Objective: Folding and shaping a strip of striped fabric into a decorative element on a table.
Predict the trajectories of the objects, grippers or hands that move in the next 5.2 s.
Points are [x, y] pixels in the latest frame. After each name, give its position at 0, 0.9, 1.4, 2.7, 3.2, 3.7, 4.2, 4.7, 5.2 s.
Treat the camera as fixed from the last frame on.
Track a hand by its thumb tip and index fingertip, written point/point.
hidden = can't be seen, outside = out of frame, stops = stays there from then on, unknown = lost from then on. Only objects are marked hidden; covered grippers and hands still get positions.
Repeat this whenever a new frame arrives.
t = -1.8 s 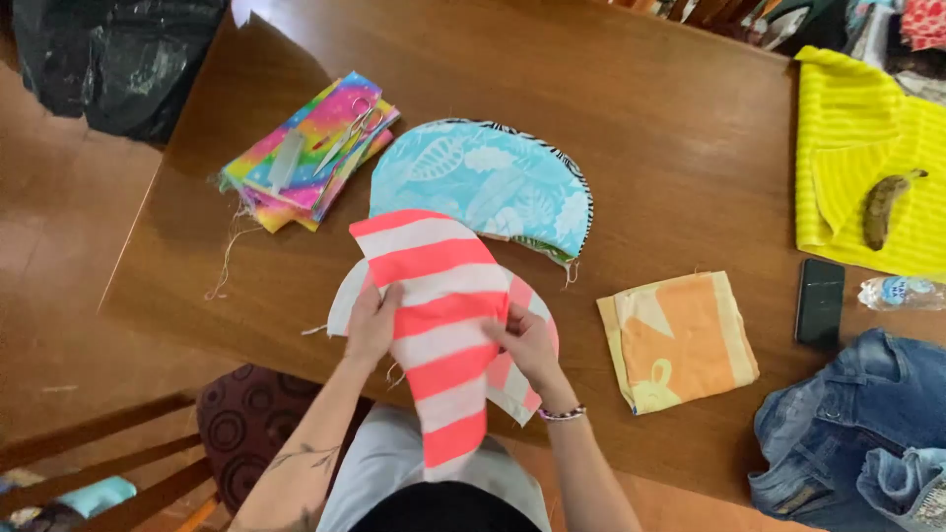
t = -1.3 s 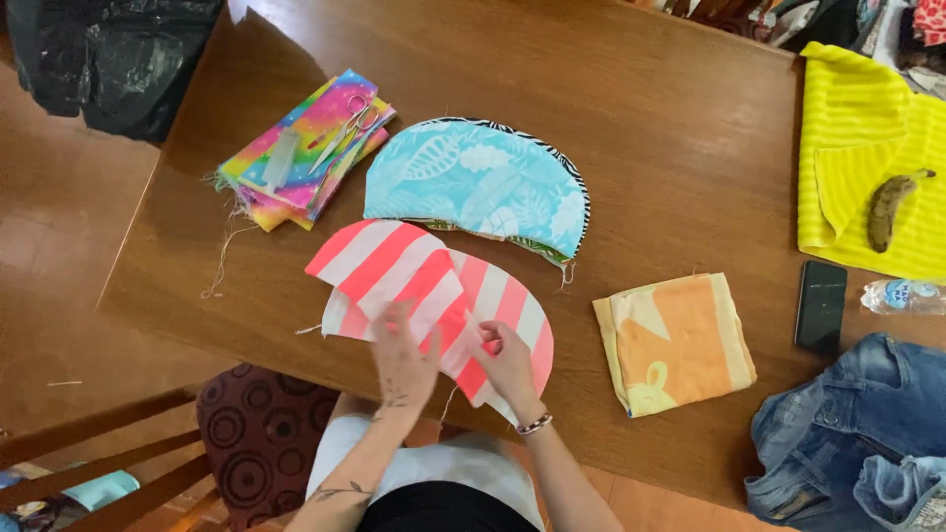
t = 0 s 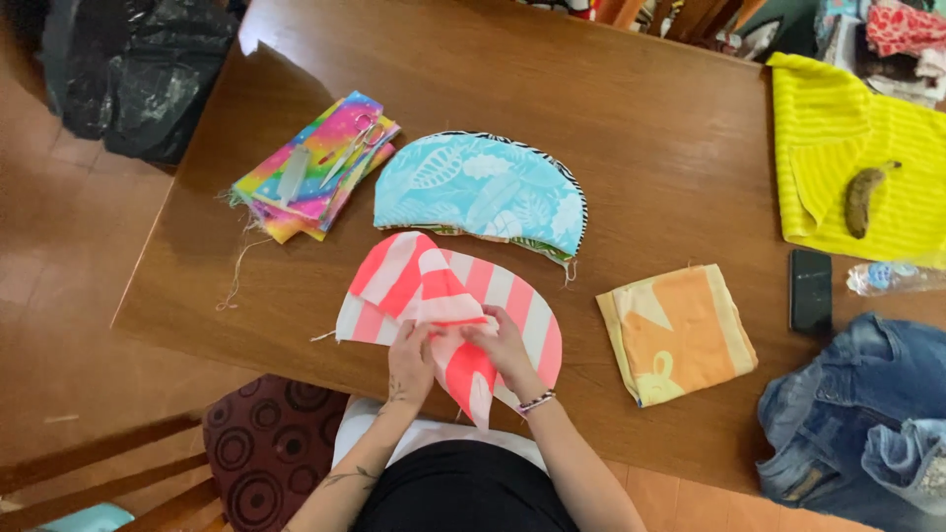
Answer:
bright coral and white striped fabric piece: [440, 307] [495, 367] [474, 384] [411, 270] [413, 264] [433, 271] [442, 265] [447, 261] [451, 259]
left hand: [427, 336]/[442, 336] [482, 340]/[487, 319] [468, 328]/[446, 345] [349, 238]/[369, 242] [409, 362]/[402, 346] [455, 370]/[445, 365] [500, 362]/[485, 328] [479, 348]/[471, 334] [477, 331]/[477, 327]
right hand: [465, 327]/[478, 307] [514, 319]/[485, 297] [481, 368]/[483, 334] [503, 287]/[506, 290] [487, 288]/[488, 294] [508, 309]/[497, 322] [486, 324]/[493, 315] [480, 328]/[496, 301] [477, 337]/[488, 309]

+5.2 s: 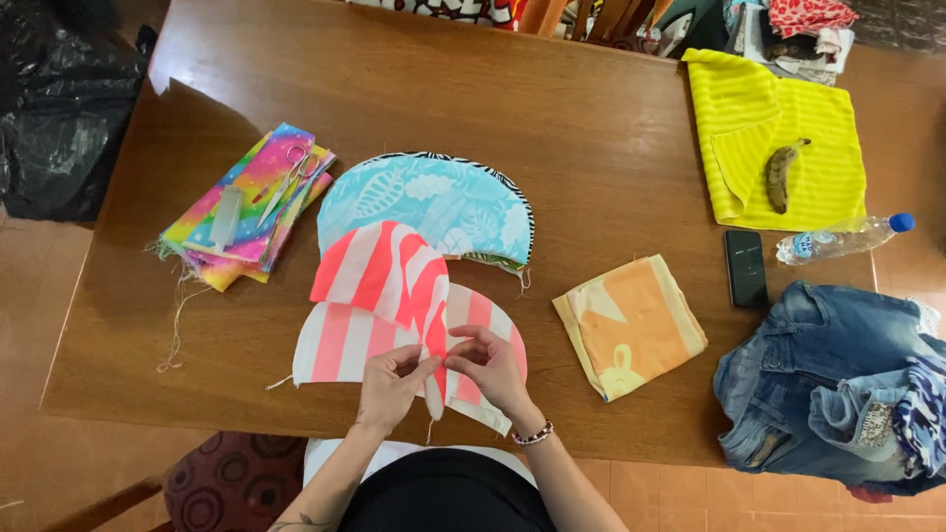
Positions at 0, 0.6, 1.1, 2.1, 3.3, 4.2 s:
bright coral and white striped fabric piece: [402, 290] [396, 290] [377, 294] [420, 355] [404, 333] [404, 343]
left hand: [438, 359]/[437, 355] [424, 356]/[408, 386] [431, 355]/[422, 319] [361, 316]/[357, 313] [336, 340]/[326, 297] [409, 301]/[411, 290]
right hand: [438, 365]/[447, 334] [437, 349]/[439, 328] [448, 358]/[433, 340] [543, 336]/[536, 335] [480, 343]/[504, 312] [427, 305]/[434, 283]

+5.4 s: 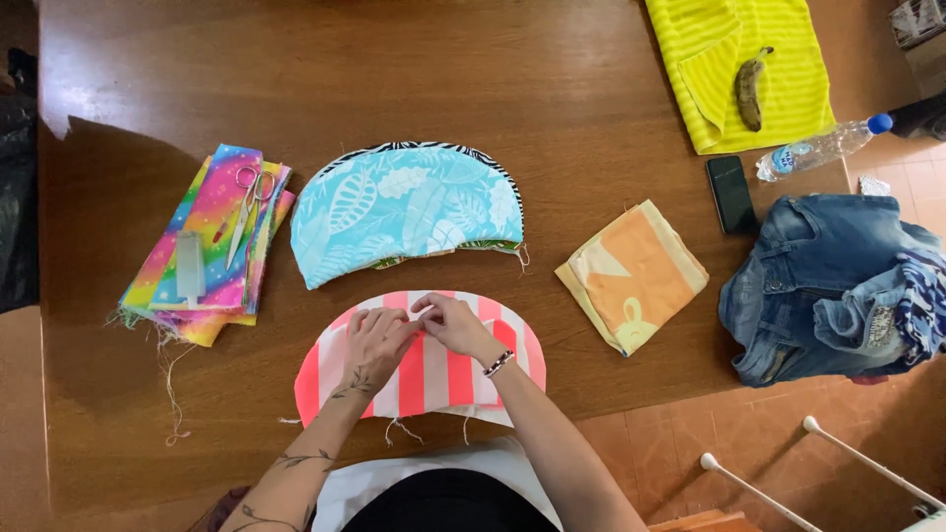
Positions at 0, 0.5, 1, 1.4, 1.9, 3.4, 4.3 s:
bright coral and white striped fabric piece: [411, 369] [416, 373] [415, 379] [415, 386] [417, 376] [432, 343] [446, 351]
left hand: [413, 332]/[416, 328] [418, 332]/[413, 334] [424, 335]/[420, 327] [414, 330]/[416, 321] [414, 321]/[416, 312] [386, 304]/[383, 299] [411, 314]/[408, 309]
right hand: [425, 326]/[412, 314] [422, 325]/[418, 307] [428, 330]/[423, 305] [435, 320]/[434, 309] [396, 430]/[379, 387] [435, 354]/[454, 336] [460, 353]/[476, 339]

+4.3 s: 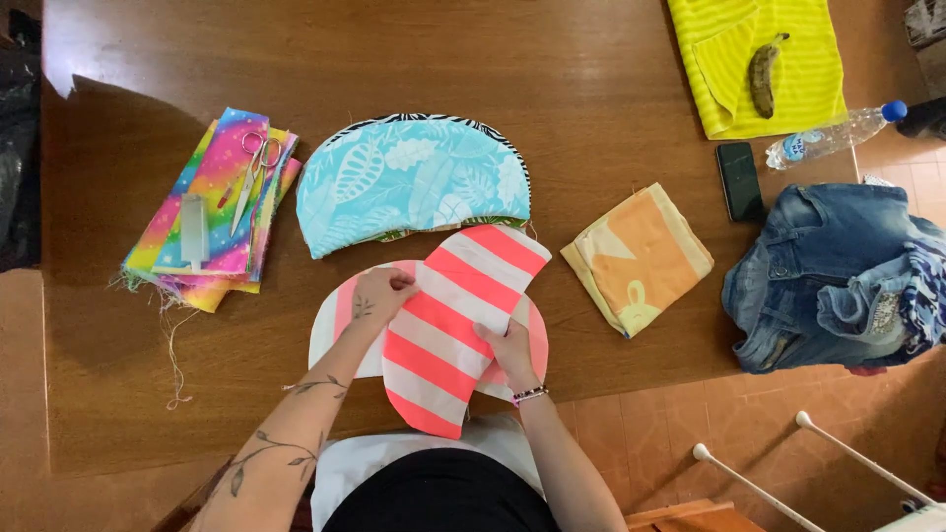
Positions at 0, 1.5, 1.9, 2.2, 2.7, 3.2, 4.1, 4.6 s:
bright coral and white striped fabric piece: [451, 324] [456, 326] [460, 326] [462, 331] [454, 328] [454, 332] [447, 330] [411, 184]
left hand: [416, 287]/[413, 282] [408, 297]/[407, 292] [416, 305]/[413, 296] [430, 323]/[412, 309] [411, 308]/[408, 288] [418, 332]/[433, 313] [401, 378]/[360, 336] [322, 194]/[309, 183]
right hand: [466, 325]/[481, 312] [495, 325]/[501, 323] [501, 321]/[508, 322] [500, 325]/[507, 324] [499, 329]/[506, 326] [426, 302]/[416, 291] [410, 274]/[419, 264] [484, 119]/[480, 104]

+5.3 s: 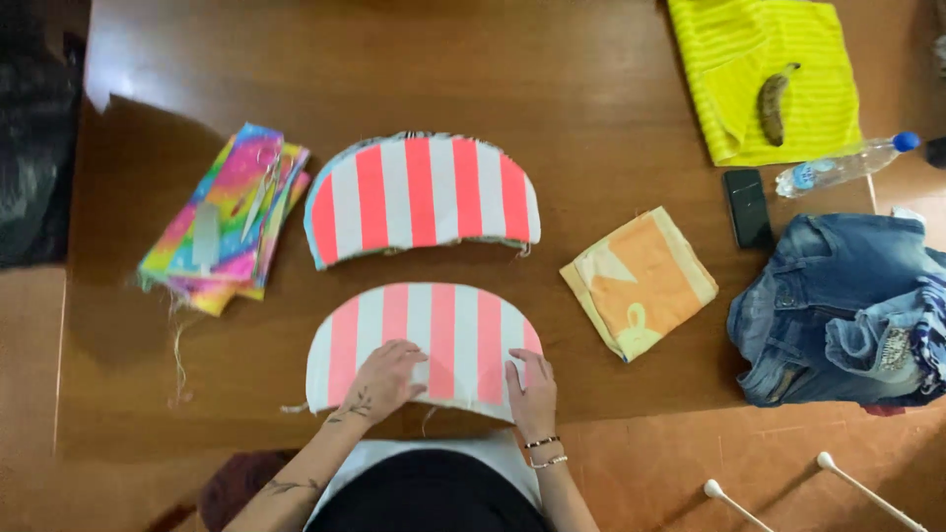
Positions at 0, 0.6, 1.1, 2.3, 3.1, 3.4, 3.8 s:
pale pink and white striped fabric piece: [429, 343] [429, 343] [431, 352] [464, 344] [481, 342] [478, 345] [465, 343]
left hand: [421, 386]/[426, 357] [423, 405]/[439, 388] [437, 397]/[452, 382] [476, 382]/[465, 344] [510, 394]/[472, 354] [501, 393]/[464, 358] [476, 380]/[454, 347]
right hand: [508, 364]/[509, 353] [499, 399]/[496, 392] [515, 401]/[511, 394] [497, 373]/[476, 343] [503, 362]/[481, 378] [506, 357]/[478, 348] [479, 357]/[458, 369]

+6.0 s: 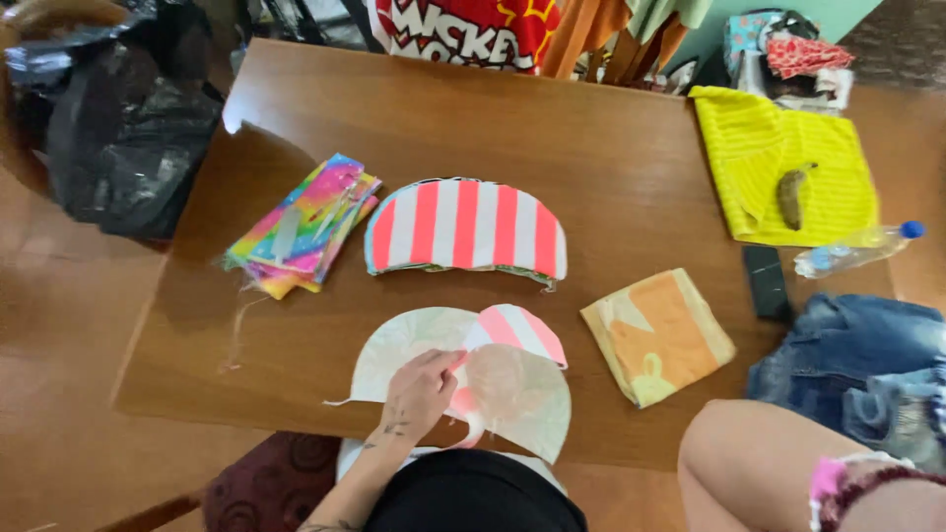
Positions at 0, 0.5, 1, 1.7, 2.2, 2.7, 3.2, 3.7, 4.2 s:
pale pink and white striped fabric piece: [480, 362] [472, 351] [477, 352] [467, 311] [464, 338] [481, 341] stops
left hand: [450, 372]/[464, 356] [451, 366]/[464, 350] [460, 366]/[467, 356] [458, 335]/[466, 311] [471, 342]/[453, 314] [492, 359]/[471, 321] [498, 377]/[476, 326] [488, 373]/[472, 334] [484, 374]/[472, 337]

